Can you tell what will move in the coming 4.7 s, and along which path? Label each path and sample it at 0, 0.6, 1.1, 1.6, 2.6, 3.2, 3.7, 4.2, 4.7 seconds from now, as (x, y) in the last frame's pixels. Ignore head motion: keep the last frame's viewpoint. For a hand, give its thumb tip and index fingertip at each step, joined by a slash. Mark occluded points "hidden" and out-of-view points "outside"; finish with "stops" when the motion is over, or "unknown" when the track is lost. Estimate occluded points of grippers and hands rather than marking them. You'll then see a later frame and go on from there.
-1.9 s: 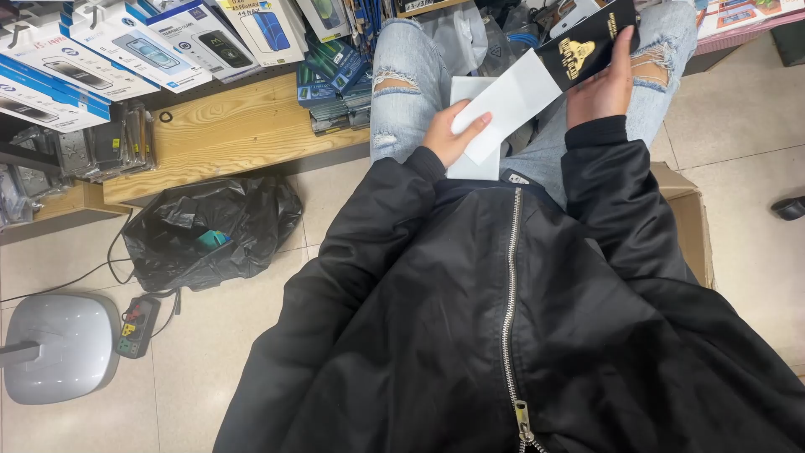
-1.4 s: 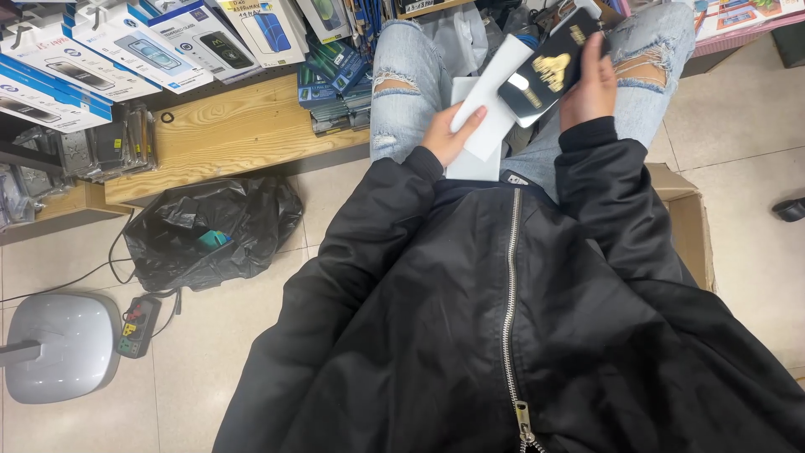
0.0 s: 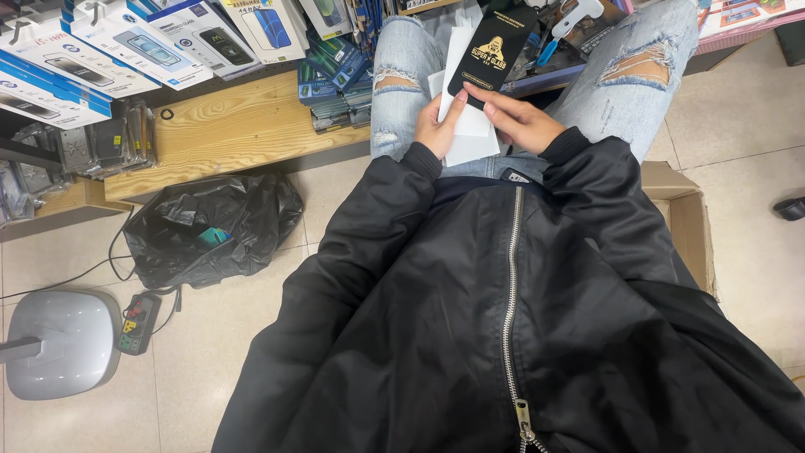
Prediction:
black screen protector with gold logo: (491, 57) (517, 72) (508, 58) (520, 72) (520, 69) (501, 55) (514, 63) (516, 71) (493, 57)
white paper sleeve: (460, 78) (483, 93) (470, 81) (483, 91) (481, 87) (463, 81) (474, 89) (478, 96) (459, 80)
stack of white paper sleeves: (468, 133) (475, 150) (471, 142) (475, 150) (474, 150) (469, 141) (472, 150) (474, 149) (468, 138)
left hand: (464, 95)/(469, 90) (483, 108)/(490, 105) (473, 100)/(479, 97) (483, 109)/(488, 103) (493, 102)/(488, 116) (479, 93)/(478, 109) (487, 100)/(485, 111) (492, 103)/(487, 116) (475, 96)/(472, 109)
right hand: (487, 109)/(466, 86) (547, 49)/(557, 11) (484, 113)/(466, 85) (555, 42)/(526, 30) (562, 36)/(532, 27) (495, 85)/(477, 64) (526, 58)/(498, 65) (557, 40)/(558, 6) (486, 105)/(467, 95)

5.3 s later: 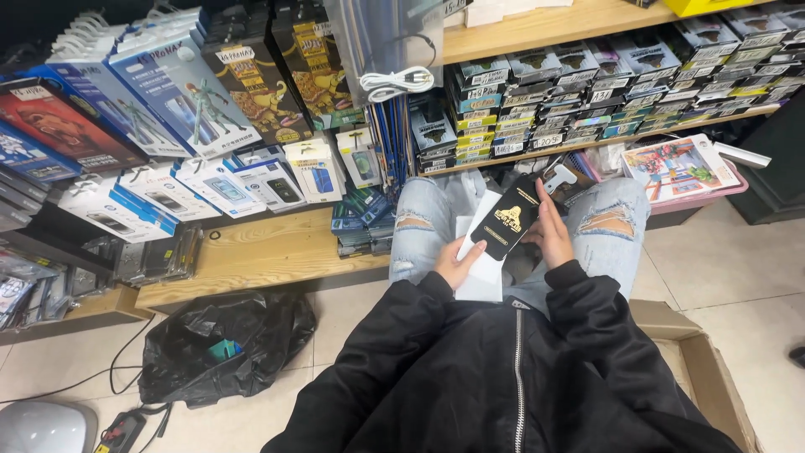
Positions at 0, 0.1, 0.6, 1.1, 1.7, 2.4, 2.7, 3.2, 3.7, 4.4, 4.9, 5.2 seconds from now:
black screen protector with gold logo: (508, 218) (506, 216) (486, 200) (505, 212) (509, 211) (519, 220) (517, 223) (499, 206) (513, 216) (498, 206) (507, 209) (511, 214)
white paper sleeve: (478, 235) (477, 235) (463, 228) (477, 239) (480, 231) (489, 233) (487, 234) (472, 223) (484, 230) (473, 223) (479, 227) (483, 229)
left hand: (493, 240)/(489, 250) (491, 239)/(488, 249) (471, 230)/(474, 239) (489, 236)/(487, 243) (490, 238)/(488, 245) (490, 243)/(494, 240) (490, 245)/(495, 241) (478, 235)/(481, 231) (487, 241)/(491, 237) (477, 234)/(480, 233) (483, 237)/(485, 233) (485, 240)/(489, 237)
right hand: (543, 201)/(538, 180) (541, 201)/(537, 180) (490, 238)/(477, 246) (550, 195)/(522, 194) (511, 214)/(499, 195) (537, 203)/(513, 199) (539, 202)/(538, 181) (493, 242)/(476, 227) (547, 201)/(521, 200) (504, 224)/(493, 205) (523, 211)/(502, 224) (554, 200)/(540, 185)

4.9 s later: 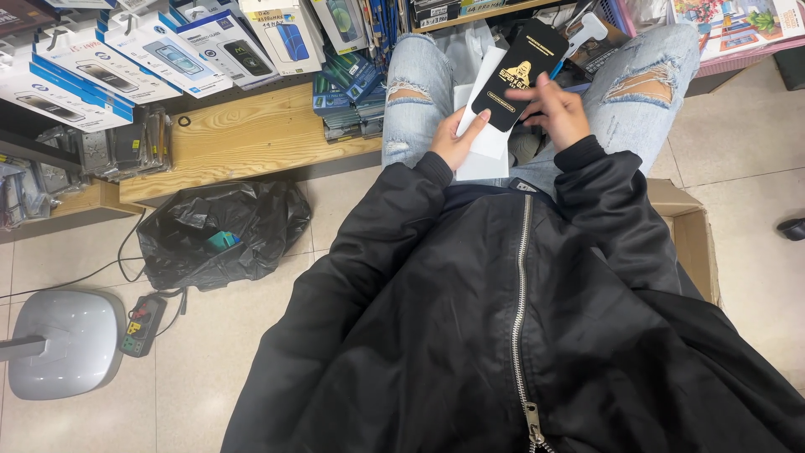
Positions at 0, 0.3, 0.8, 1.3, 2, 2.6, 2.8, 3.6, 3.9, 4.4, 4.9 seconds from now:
black screen protector with gold logo: (519, 76) (524, 82) (508, 72) (500, 66) (523, 83) (511, 72) (515, 73) (520, 82) (518, 81) (511, 72) (524, 85)
white paper sleeve: (483, 101) (487, 103) (476, 99) (469, 93) (485, 105) (476, 100) (478, 101) (483, 107) (481, 106) (478, 101) (489, 122)
left hand: (487, 113)/(490, 109) (490, 118)/(494, 114) (479, 110)/(485, 108) (483, 103)/(483, 111) (490, 118)/(495, 113) (490, 108)/(488, 120) (483, 111)/(487, 108) (488, 118)/(493, 116) (492, 114)/(491, 124) (483, 111)/(486, 106) (476, 101)/(493, 111)
right hand: (540, 77)/(511, 96) (581, 60)/(565, 41) (533, 78)/(522, 53) (508, 105)/(491, 112) (566, 63)/(560, 33) (507, 105)/(489, 104) (529, 82)/(500, 90) (508, 101)/(496, 75) (500, 117)/(480, 105) (530, 84)/(554, 46) (524, 95)/(520, 87)

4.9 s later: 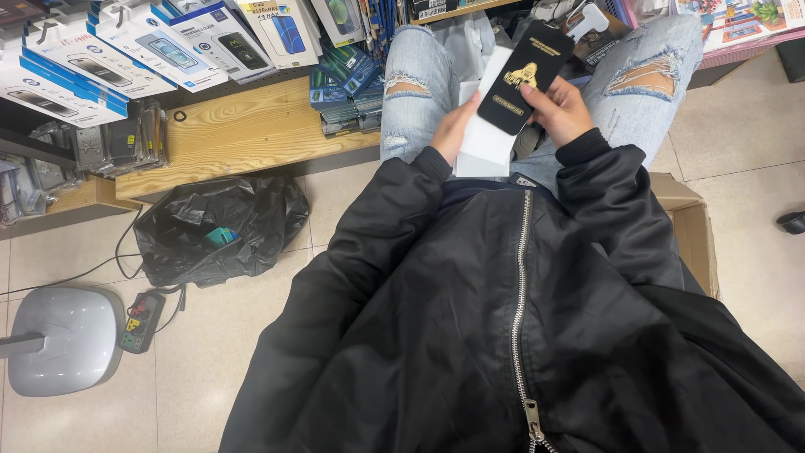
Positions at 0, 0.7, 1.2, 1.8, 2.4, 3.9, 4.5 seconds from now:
black screen protector with gold logo: (526, 78) (576, 55) (561, 47) (534, 62) (534, 80) (523, 77) hidden
white paper sleeve: (489, 116) (496, 132) stops
stack of white paper sleeves: (482, 162) (471, 94) (472, 94) (471, 95) (474, 96) (470, 96) (466, 93)
left hand: (476, 94)/(493, 104) (491, 111)/(497, 112) (493, 113)/(494, 125) (491, 110)/(496, 116) (494, 115)/(497, 118) (491, 113)/(497, 114) (487, 109)/(494, 110)
right hand: (525, 88)/(521, 80) (583, 58)/(580, 54) (558, 60)/(558, 54) (536, 79)/(534, 66) (556, 68)/(573, 39) (538, 76)/(548, 47) (529, 84)/(524, 76)

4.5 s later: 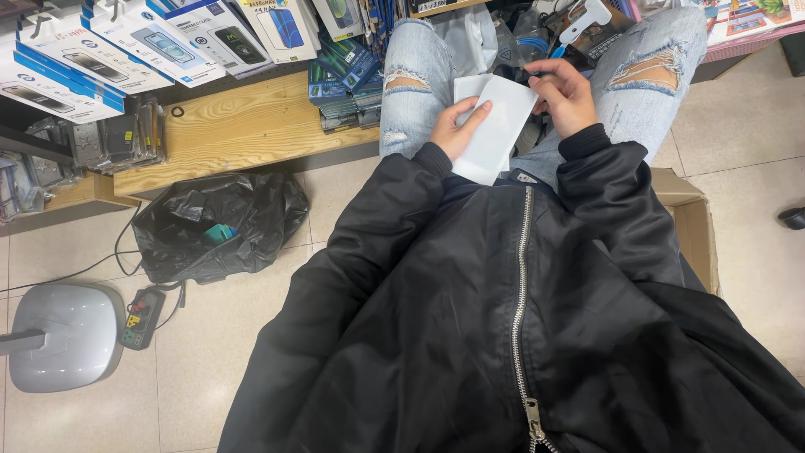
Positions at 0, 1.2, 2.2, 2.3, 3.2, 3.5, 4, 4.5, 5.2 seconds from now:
white paper sleeve: (496, 128) (538, 79) (633, 276) (629, 276) hidden hidden hidden hidden hidden
stack of white paper sleeves: (468, 88) (480, 130) (498, 129) (497, 128) (486, 128) (482, 85) stops
white paper sleeve: hidden hidden hidden hidden hidden (500, 134) (510, 108) (506, 112) (512, 115)
left hand: (489, 104)/(496, 106) (487, 102)/(490, 103) (501, 108)/(508, 116) (500, 108)/(505, 116) (485, 118)/(499, 112) (503, 122)/(505, 107) (500, 114)/(492, 99) (501, 118)/(498, 108) (505, 124)/(498, 115)
right hand: (532, 79)/(527, 70) (545, 74)/(542, 67) (630, 283)/(629, 282) (623, 285)/(623, 285) (736, 86)/(736, 92) (550, 65)/(544, 62) (539, 70)/(543, 67) (537, 73)/(533, 84) (553, 65)/(550, 76)

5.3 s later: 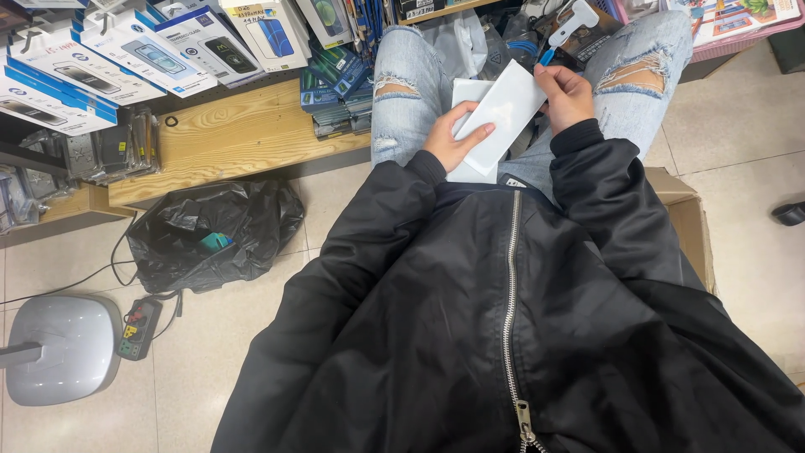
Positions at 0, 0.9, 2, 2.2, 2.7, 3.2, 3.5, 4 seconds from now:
stack of white paper sleeves: (467, 93) (468, 95) (468, 99) (467, 98) (469, 143) (463, 137) (467, 143) (471, 151)
white paper sleeve: (499, 117) (501, 117) (485, 124) (484, 127) (480, 118) (471, 110) (478, 113) (481, 125)
black screen protector with gold logo: hidden (544, 61) (526, 75) (522, 76) (507, 67) (494, 57) (504, 61) (510, 73)
left hand: (492, 126)/(486, 118) (489, 122)/(494, 124) (487, 119)/(494, 119) (487, 120)/(491, 120) (478, 111)/(481, 108) (473, 103)/(474, 107) (473, 106)/(477, 105) (480, 113)/(484, 113)
right hand: (537, 67)/(537, 80) (559, 51)/(554, 65) (542, 62)/(532, 60) (536, 66)/(529, 63) (523, 68)/(543, 24) (483, 121)/(466, 97) (509, 87)/(489, 70) (534, 62)/(540, 24)

